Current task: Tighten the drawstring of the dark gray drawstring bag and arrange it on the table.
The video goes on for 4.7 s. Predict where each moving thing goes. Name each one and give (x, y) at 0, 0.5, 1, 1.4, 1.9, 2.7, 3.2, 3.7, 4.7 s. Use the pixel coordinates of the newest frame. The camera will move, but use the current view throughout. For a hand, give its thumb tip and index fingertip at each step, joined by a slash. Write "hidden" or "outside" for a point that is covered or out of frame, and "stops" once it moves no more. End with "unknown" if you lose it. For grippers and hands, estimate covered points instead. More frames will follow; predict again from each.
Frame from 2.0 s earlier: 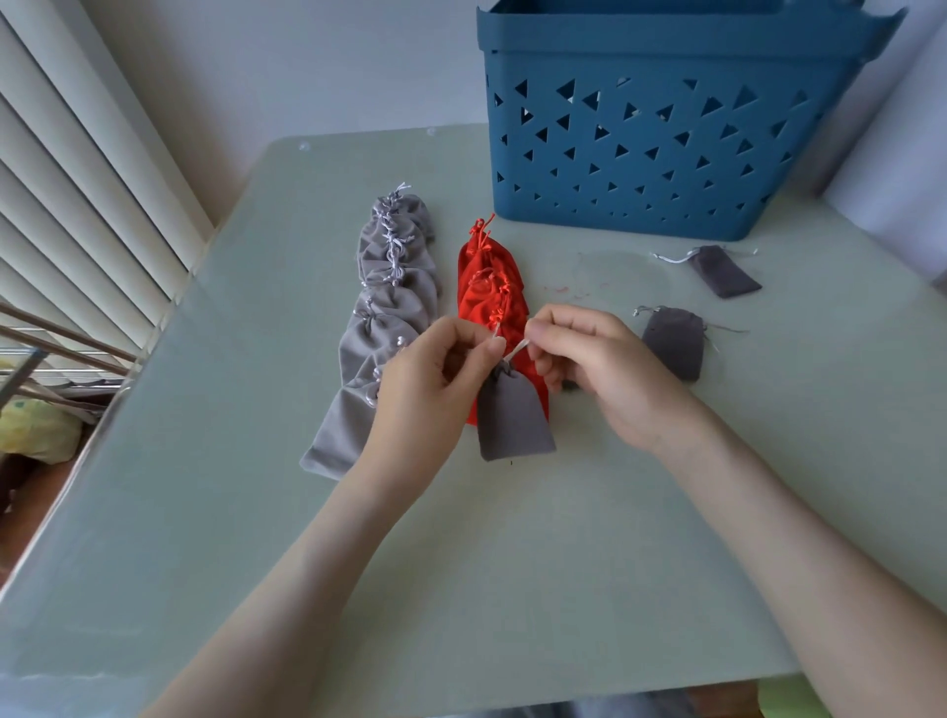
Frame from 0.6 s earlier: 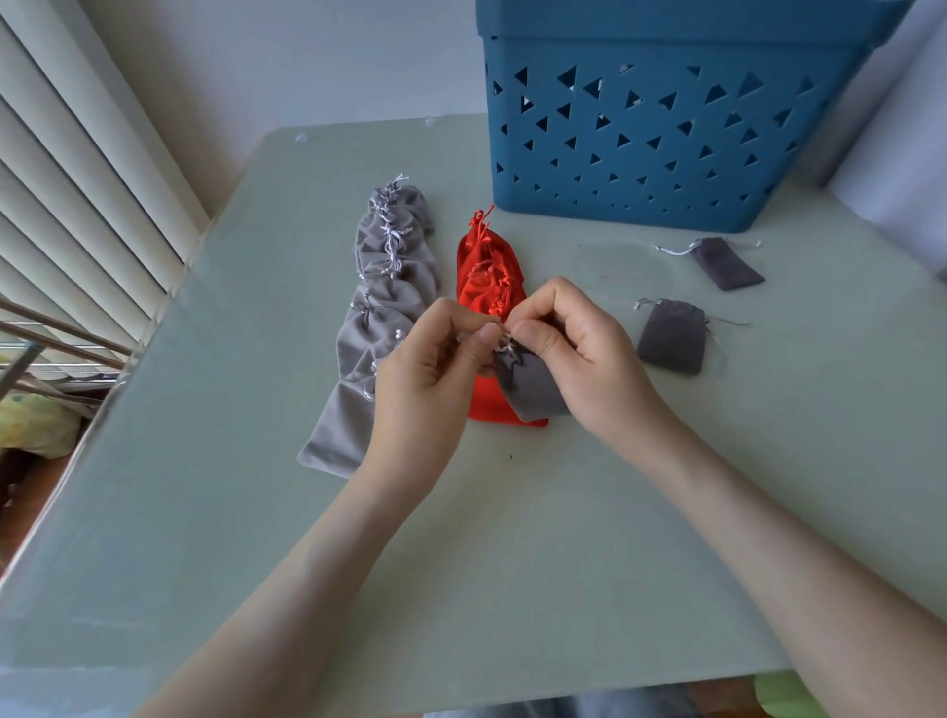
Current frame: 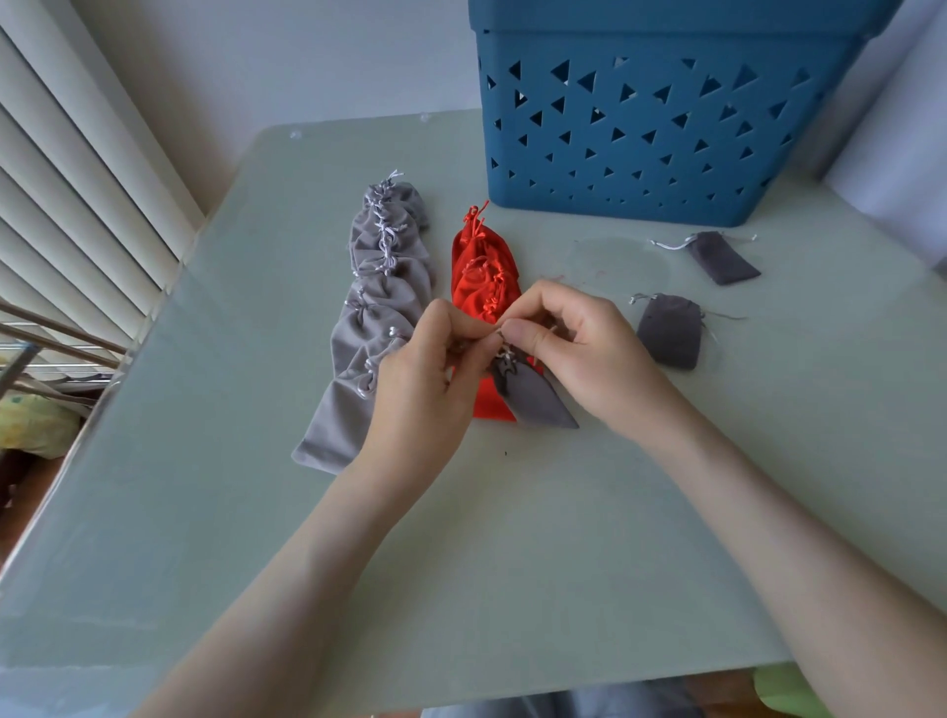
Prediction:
small dark gray drawstring bag: (533, 394) (534, 402) (507, 405) (517, 406) (536, 415) (526, 411) (529, 387) (528, 401) (516, 414)
left hand: (497, 338)/(492, 340) (502, 341)/(508, 346) (482, 325)/(492, 336) (487, 323)/(500, 330) (477, 323)/(492, 328) (491, 360)/(497, 360) (480, 349)/(480, 344) (484, 341)/(480, 350) (486, 343)/(481, 356)
right hand: (498, 326)/(494, 334) (514, 318)/(515, 331) (486, 343)/(482, 348) (494, 341)/(478, 345) (515, 346)/(495, 357) (499, 358)/(497, 361) (509, 338)/(495, 346) (504, 344)/(500, 342) (506, 347)/(501, 351)

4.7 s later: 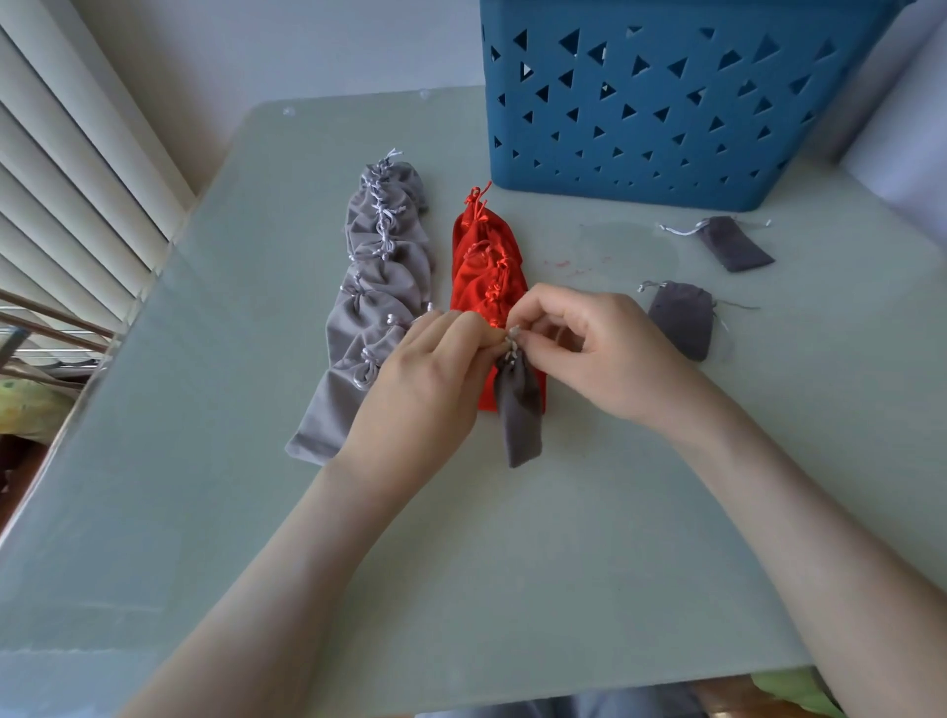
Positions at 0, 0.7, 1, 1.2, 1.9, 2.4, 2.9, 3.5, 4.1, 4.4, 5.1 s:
small dark gray drawstring bag: (519, 407) (523, 417) (534, 417) (527, 417) (537, 358) (523, 399) (517, 440) (517, 402) (538, 406) (529, 387) (509, 416)
left hand: (488, 333)/(483, 346) (505, 350)/(497, 365) (502, 348)/(505, 368) (511, 346)/(497, 365) (472, 337)/(479, 336) (476, 295)/(481, 323) (498, 316)/(490, 347) (498, 333)/(505, 347) (514, 330)/(504, 352) (500, 323)/(513, 334) (507, 332)/(511, 295)
right hand: (509, 336)/(505, 341) (509, 353)/(510, 355) (511, 349)/(512, 354) (509, 349)/(509, 354) (505, 321)/(503, 323) (514, 338)/(498, 325) (486, 365)/(482, 360) (497, 318)/(499, 321) (497, 308)/(491, 300) (487, 344)/(477, 340) (515, 331)/(500, 348)

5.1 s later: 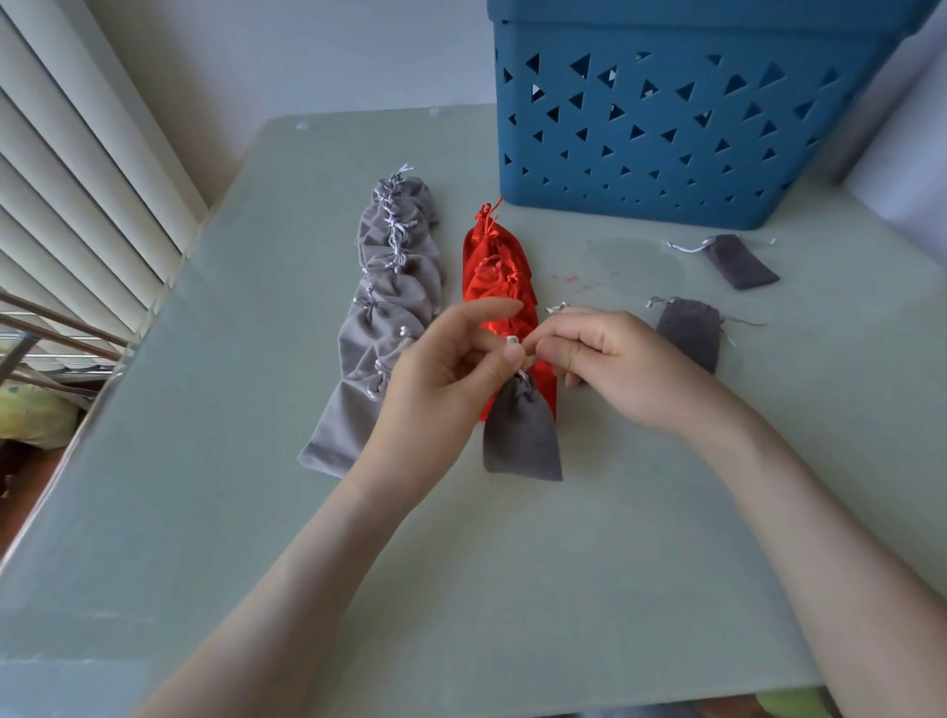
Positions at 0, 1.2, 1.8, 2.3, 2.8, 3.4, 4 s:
small dark gray drawstring bag: (521, 429) (517, 408) (525, 413) (539, 404) (532, 424) (544, 416) (532, 412)
left hand: (520, 347)/(525, 310) (496, 338)/(506, 340) (512, 345)/(516, 348) (501, 341)/(509, 360) (500, 345)/(507, 360) (509, 343)/(529, 351) (496, 328)/(519, 342)
right hand: (527, 344)/(512, 361) (512, 350)/(504, 346) (504, 345)/(502, 341) (511, 338)/(511, 341) (503, 367)/(495, 361) (516, 355)/(510, 358) (504, 355)/(482, 347)

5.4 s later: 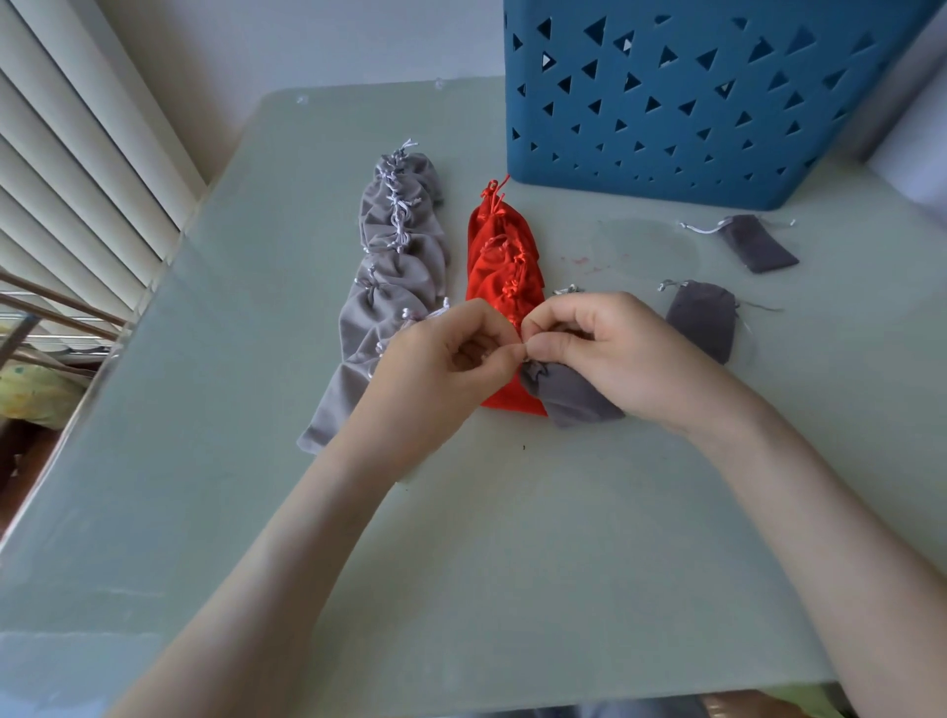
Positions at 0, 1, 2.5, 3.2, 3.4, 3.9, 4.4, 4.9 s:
small dark gray drawstring bag: (567, 392) (571, 410) (544, 399) (539, 404) (555, 399) (540, 406) (531, 398) (541, 393)
left hand: (518, 351)/(517, 360) (527, 352)/(522, 360) (512, 321)/(517, 316) (533, 331)/(538, 331) (535, 340)/(541, 342) (513, 342)/(513, 340) (511, 324)/(510, 318) (512, 325)/(514, 317)
right hand: (518, 346)/(518, 355) (526, 346)/(520, 358) (525, 324)/(534, 322) (544, 340)/(547, 342) (546, 340)/(546, 343) (535, 340)/(541, 346) (527, 321)/(524, 323) (531, 320)/(527, 313)

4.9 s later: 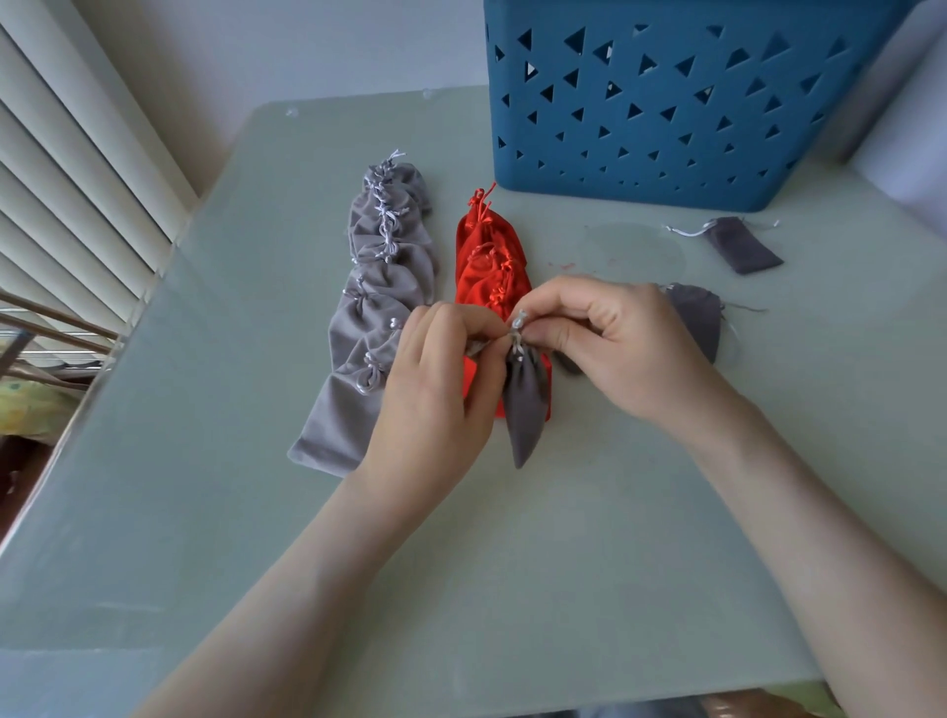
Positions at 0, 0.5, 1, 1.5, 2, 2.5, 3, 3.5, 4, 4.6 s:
small dark gray drawstring bag: (525, 400) (529, 401) (516, 398) (524, 394) (526, 405) (562, 414) (533, 394) (535, 409) (531, 411) (510, 392)
left hand: (496, 333)/(497, 325) (496, 333)/(497, 325) (505, 328)/(500, 325) (503, 326)/(504, 329) (514, 330)/(516, 339) (521, 349)/(519, 351) (491, 322)/(492, 326) (492, 327)/(491, 338) (491, 330)/(490, 343) (506, 324)/(509, 324)
right hand: (514, 328)/(509, 322) (519, 334)/(515, 334) (518, 327)/(512, 319) (510, 323)/(511, 321) (521, 339)/(516, 343) (536, 349)/(529, 357) (517, 325)/(513, 330) (517, 334)/(519, 337) (525, 338)/(512, 337) (531, 325)/(526, 325)

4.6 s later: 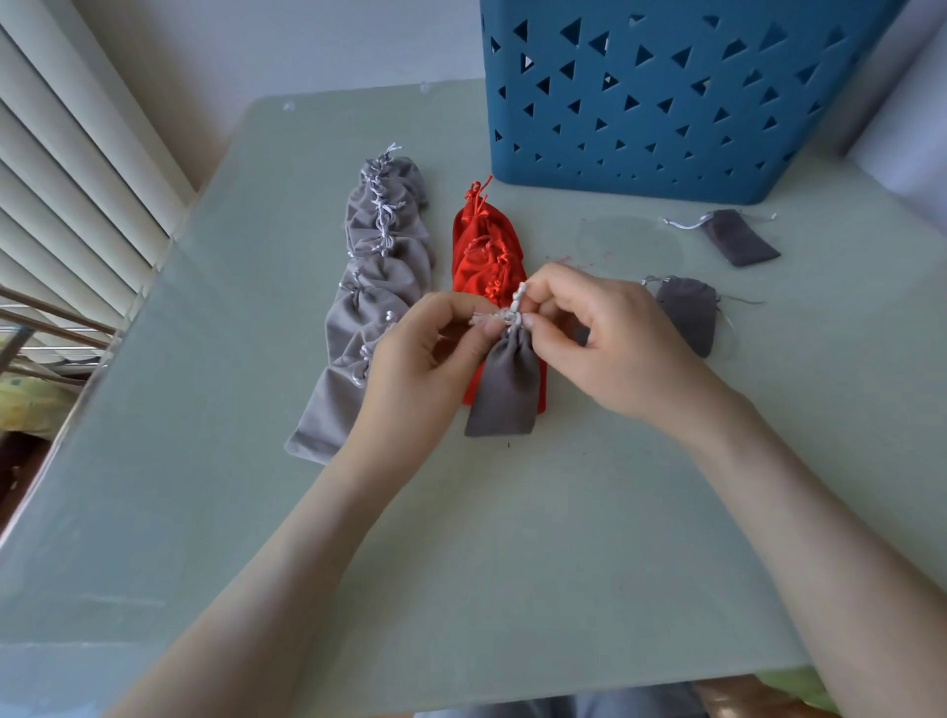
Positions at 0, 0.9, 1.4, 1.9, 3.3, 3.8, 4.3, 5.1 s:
small dark gray drawstring bag: (505, 383) (501, 378) (510, 364) (506, 355) (584, 356) (654, 355) (626, 390) (549, 402)
left hand: (501, 316)/(503, 316) (494, 313)/(505, 316) (469, 317)/(468, 319) (464, 308)/(464, 308) (458, 285)/(478, 310) (598, 314)/(577, 301) (539, 350)/(584, 337) (528, 348)/(536, 352)
right hand: (525, 317)/(521, 317) (524, 311)/(519, 313) (534, 313)/(535, 311) (532, 299)/(527, 299) (586, 318)/(561, 309) (678, 314)/(672, 292) (615, 346)/(621, 344) (552, 340)/(538, 344)

